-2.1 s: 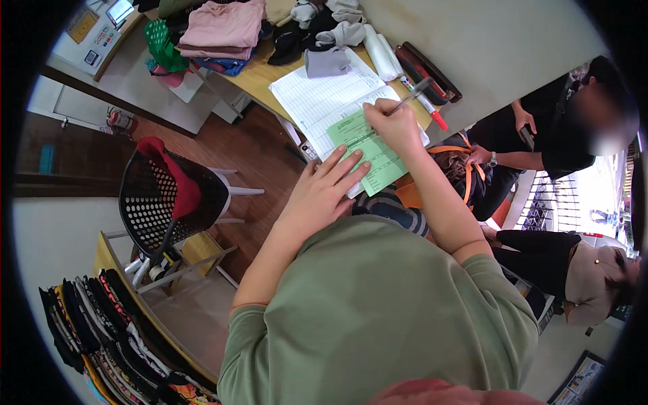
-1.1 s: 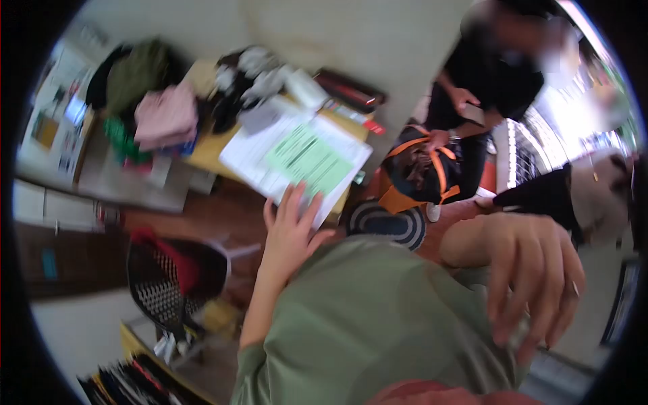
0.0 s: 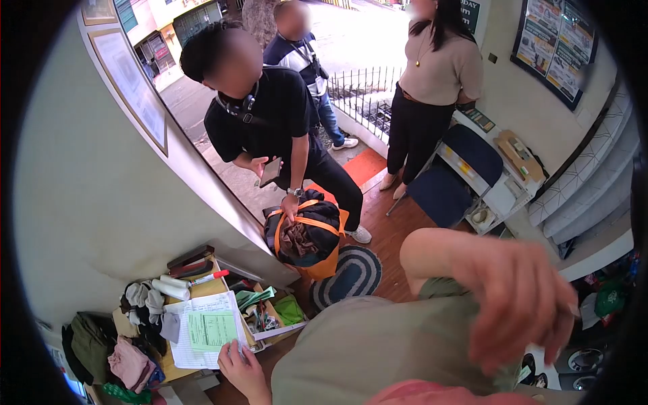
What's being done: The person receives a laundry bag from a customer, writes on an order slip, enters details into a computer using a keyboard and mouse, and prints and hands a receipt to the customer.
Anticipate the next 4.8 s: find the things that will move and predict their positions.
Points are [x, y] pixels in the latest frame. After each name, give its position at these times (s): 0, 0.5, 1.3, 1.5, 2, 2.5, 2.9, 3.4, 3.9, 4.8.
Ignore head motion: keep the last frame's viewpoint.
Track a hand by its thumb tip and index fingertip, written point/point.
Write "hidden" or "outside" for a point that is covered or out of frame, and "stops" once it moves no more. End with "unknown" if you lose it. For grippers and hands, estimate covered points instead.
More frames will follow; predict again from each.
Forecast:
green order slip: [212, 330] [211, 331] [203, 338] stops
black ballpoint pen: hidden [293, 258] [204, 305] [208, 314] stops
left hand: [243, 351]/[233, 344] [258, 353]/[233, 345] [255, 359]/[227, 350] stops
right hand: [551, 336]/[536, 355] [250, 287]/[238, 276] [200, 343]/[205, 336] [204, 345]/[212, 337] [203, 334]/[219, 331] [207, 334]/[220, 329] [208, 334]/[220, 328] [206, 333]/[219, 327] [205, 333]/[216, 328] [207, 336]/[221, 330]

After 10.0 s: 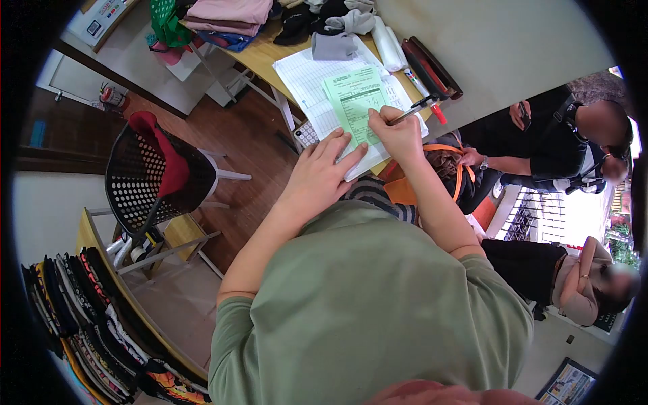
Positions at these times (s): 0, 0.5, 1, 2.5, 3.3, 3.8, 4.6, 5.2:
green order slip: [355, 105] [356, 105] [356, 105] [351, 108] [351, 109] [348, 109] [322, 163] [215, 133]
black ballpoint pen: [408, 113] [412, 113] [412, 110] [413, 104] [411, 104] [408, 106] [393, 145] [242, 136]
left hand: [351, 180]/[366, 147] [352, 179]/[366, 146] [352, 180]/[366, 146] [361, 181]/[376, 144] [360, 181]/[375, 145] [359, 181]/[375, 144] [301, 207]/[301, 202] [160, 226]/[150, 220]
right hand: [370, 115]/[384, 130] [374, 112]/[389, 130] [374, 113]/[389, 130] [377, 113]/[390, 128] [378, 111]/[391, 126] [373, 116]/[383, 126] [356, 132]/[360, 129] [222, 122]/[229, 108]

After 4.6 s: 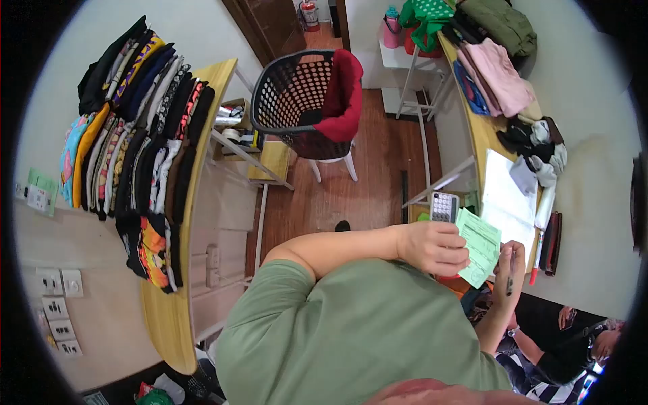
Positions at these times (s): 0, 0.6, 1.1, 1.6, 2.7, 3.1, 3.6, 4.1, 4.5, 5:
green order slip: [478, 247] [435, 155] [384, 59] outside outside [252, 3] outside outside outside outside
black ballpoint pen: [511, 273] [453, 179] [402, 67] outside outside outside outside outside outside outside
black perforated laundry basket: [306, 103] [310, 101] [294, 111] [291, 127] [273, 61] hidden hidden hidden hidden hidden
left hand: [455, 262]/[460, 260] [284, 143]/[282, 131] [287, 154]/[278, 131] [260, 150]/[247, 159] [253, 61]/[243, 63] [250, 7]/[248, 9] outside outside outside outside
right hand: [503, 246]/[503, 246] [448, 155]/[462, 155] [395, 53]/[404, 48] outside outside outside outside outside stops

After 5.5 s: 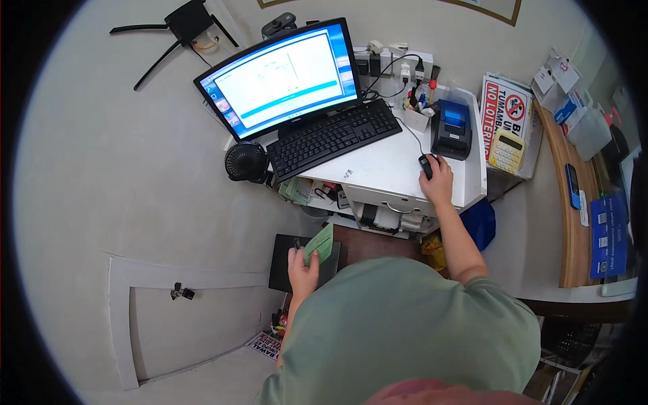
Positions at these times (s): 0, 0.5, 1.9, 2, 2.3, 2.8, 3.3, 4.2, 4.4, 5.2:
green order slip: [319, 245] [335, 250] [333, 252] [332, 251] [301, 252] [278, 265] [247, 263] [260, 258] [264, 262] [268, 254]
black ballpoint pen: [298, 244] [312, 249] [310, 251] [308, 250] [275, 250] [271, 270] [268, 291] hidden hidden hidden
left hand: [315, 252]/[310, 251] [328, 259]/[323, 257] [325, 262]/[321, 260] [324, 261]/[320, 259] [297, 256]/[293, 252] [269, 267]/[266, 261] [236, 263]/[239, 258] [251, 256]/[250, 253] [255, 259]/[254, 257] [259, 252]/[258, 251]
right hand: [424, 173]/[429, 155] [424, 172]/[425, 157] [423, 172]/[422, 159] [423, 172]/[423, 158] [422, 173]/[422, 158] [420, 175]/[419, 161] [416, 170]/[422, 153] [306, 175]/[301, 153] [300, 178]/[294, 158] [313, 160]/[315, 144]

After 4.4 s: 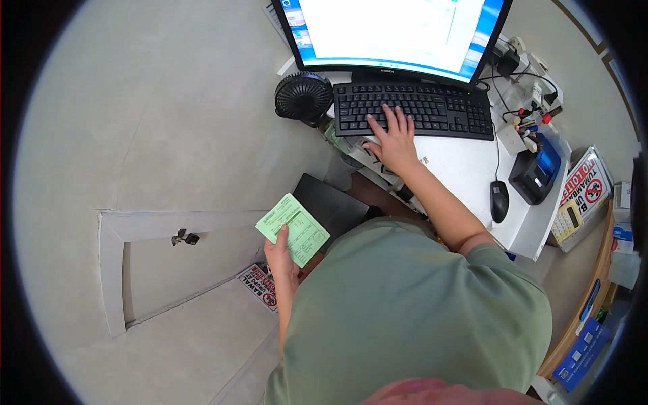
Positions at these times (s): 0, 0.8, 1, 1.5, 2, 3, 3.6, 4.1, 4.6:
green order slip: [293, 230] [299, 222] [294, 227] [290, 235] [289, 232] [292, 230] [317, 221] [306, 240] [330, 216]
left hand: [283, 226]/[282, 219] [291, 219]/[288, 213] [286, 222]/[284, 218] [280, 233]/[279, 228] [281, 229]/[279, 223] [283, 225]/[282, 219] [308, 215]/[311, 206] [297, 235]/[302, 223] [320, 207]/[324, 197]
right hand: [367, 144]/[370, 117] [393, 130]/[401, 112] [380, 127]/[388, 108] [379, 136]/[382, 120] [392, 141]/[394, 125] [392, 133]/[400, 114] [492, 203]/[501, 190] [493, 202]/[501, 189] [487, 197]/[505, 187]

